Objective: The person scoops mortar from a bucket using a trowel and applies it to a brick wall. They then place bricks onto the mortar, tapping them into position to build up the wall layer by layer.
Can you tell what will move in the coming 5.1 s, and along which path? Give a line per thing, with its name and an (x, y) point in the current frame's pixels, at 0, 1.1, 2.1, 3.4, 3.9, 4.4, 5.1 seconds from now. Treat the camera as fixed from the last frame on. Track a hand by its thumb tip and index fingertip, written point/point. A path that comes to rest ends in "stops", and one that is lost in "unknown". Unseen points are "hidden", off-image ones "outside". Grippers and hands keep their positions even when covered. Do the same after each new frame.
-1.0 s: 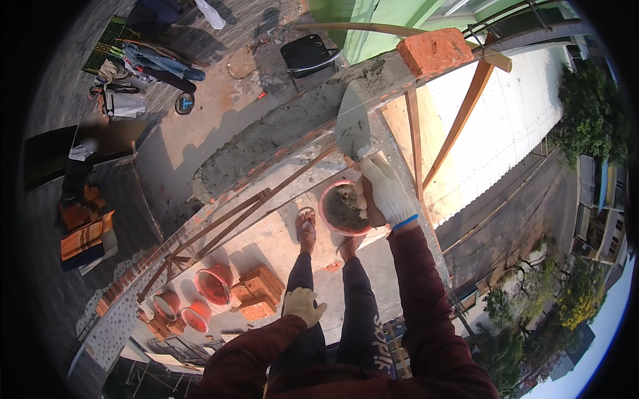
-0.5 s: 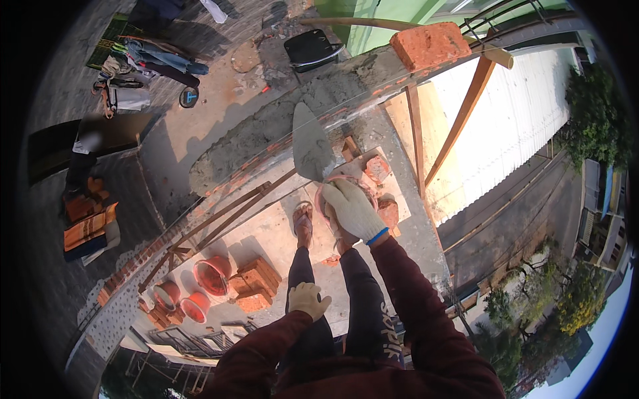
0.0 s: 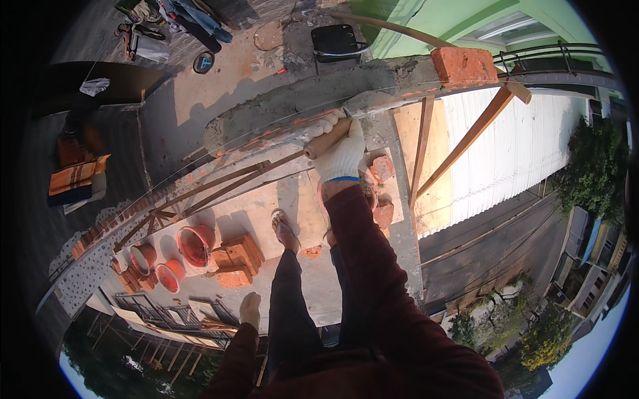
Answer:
steel trowel with wooden handle: (349, 114) (332, 238) (356, 219) (333, 217) (328, 215) (323, 213) (438, 126)
orange clay brick: (233, 277) (241, 283) (305, 219) (370, 56) (383, 63) (390, 68) (392, 68)
left hand: (257, 295)/(255, 291) (237, 282)/(240, 283) (288, 237)/(294, 196) (373, 76)/(389, 29) (386, 84)/(397, 37) (384, 90)/(403, 42) (372, 83)/(383, 44)
right hand: (353, 116)/(340, 115) (340, 253)/(338, 258) (308, 249)/(319, 239) (308, 236)/(310, 232) (307, 235)/(308, 232) (303, 236)/(305, 234) (412, 187)/(433, 169)

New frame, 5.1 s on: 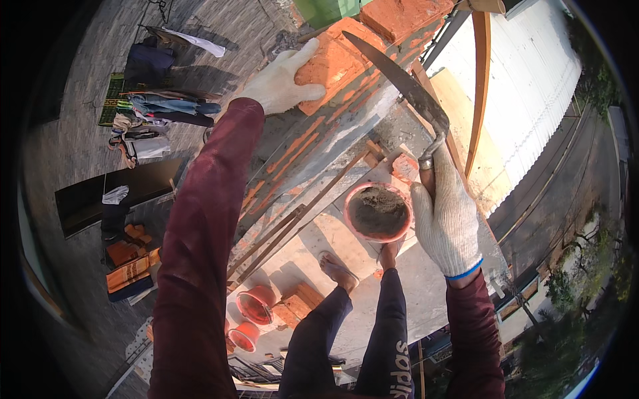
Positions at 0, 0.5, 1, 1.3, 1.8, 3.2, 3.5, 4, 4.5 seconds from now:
steel trowel with wooden handle: (411, 95) (364, 35) (360, 27) (361, 31) (345, 30) (289, 183) (296, 194) (368, 227) (401, 199)
orange clay brick: (336, 62) (340, 63) (340, 63) (342, 62) (340, 63) (348, 70) (326, 75) (326, 75) hidden
left hand: (322, 90)/(311, 44) (328, 87)/(319, 40) (333, 83)/(317, 37) (330, 86)/(310, 42) (323, 87)/(318, 47) (332, 74)/(346, 49) (282, 76)/(291, 43) (288, 304)/(291, 296) (321, 315)/(298, 316)
right hand: (417, 186)/(434, 150) (385, 84)/(394, 71) (379, 67)/(388, 56) (380, 78)/(388, 65) (363, 89)/(372, 71) (301, 173)/(276, 185) (311, 188)/(287, 200) (385, 266)/(391, 259) (428, 191)/(425, 192)

